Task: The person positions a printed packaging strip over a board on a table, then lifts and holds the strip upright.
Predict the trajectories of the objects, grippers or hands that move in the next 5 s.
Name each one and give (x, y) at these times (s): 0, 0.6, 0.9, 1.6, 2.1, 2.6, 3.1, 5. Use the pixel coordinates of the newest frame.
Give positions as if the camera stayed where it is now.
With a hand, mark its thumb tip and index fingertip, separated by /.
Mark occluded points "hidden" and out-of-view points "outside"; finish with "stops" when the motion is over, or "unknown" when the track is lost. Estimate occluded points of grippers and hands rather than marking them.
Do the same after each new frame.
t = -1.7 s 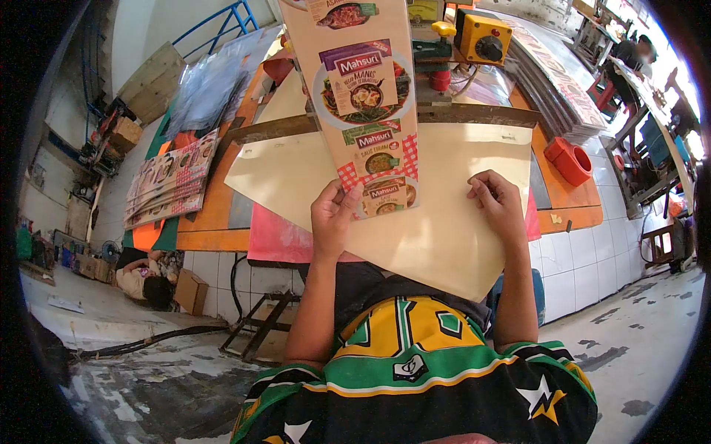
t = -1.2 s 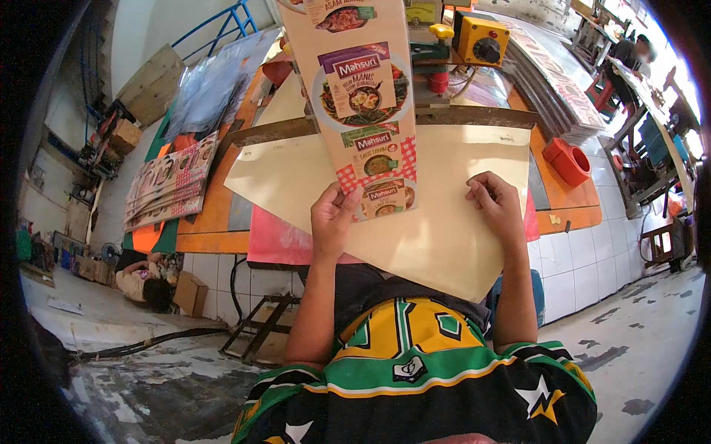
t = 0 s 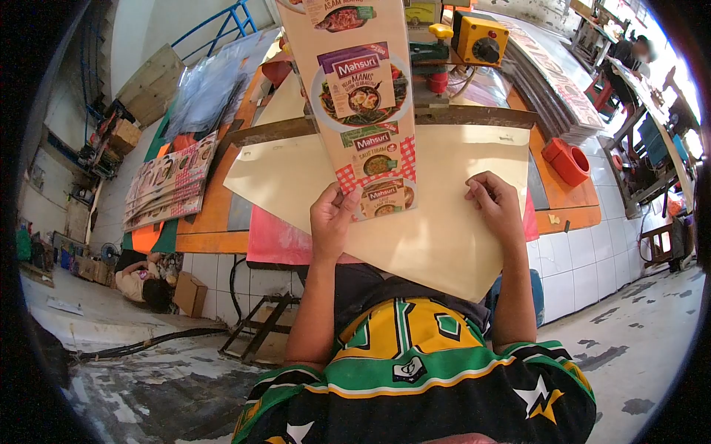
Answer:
printed Mahsuri packaging strip: (363, 111) (363, 111) (364, 111) (355, 111) (297, 96) (288, 98) (282, 102) (250, 93)
left hand: (357, 193)/(358, 183) (356, 192)/(358, 183) (356, 193)/(359, 183) (352, 192)/(354, 187) (318, 228)/(315, 217) (308, 243)/(304, 228) (306, 246)/(302, 232) (274, 199)/(273, 186)

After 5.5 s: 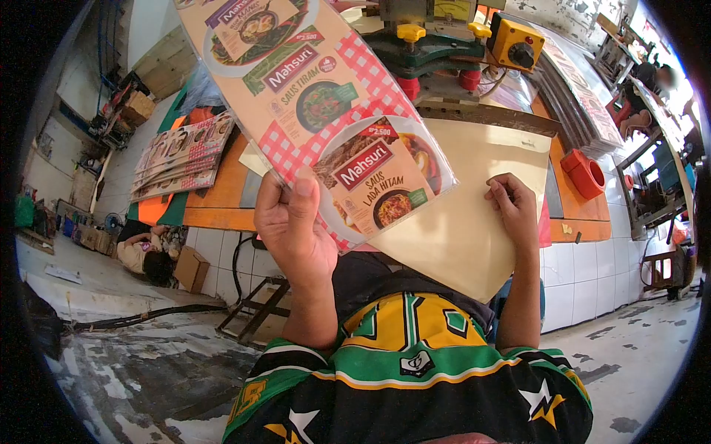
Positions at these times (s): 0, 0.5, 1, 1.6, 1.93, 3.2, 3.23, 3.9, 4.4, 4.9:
printed Mahsuri packaging strip: (289, 67) (284, 69) (283, 70) (281, 71) (280, 71) (278, 71) (278, 71) (285, 78) (285, 81) (287, 84)

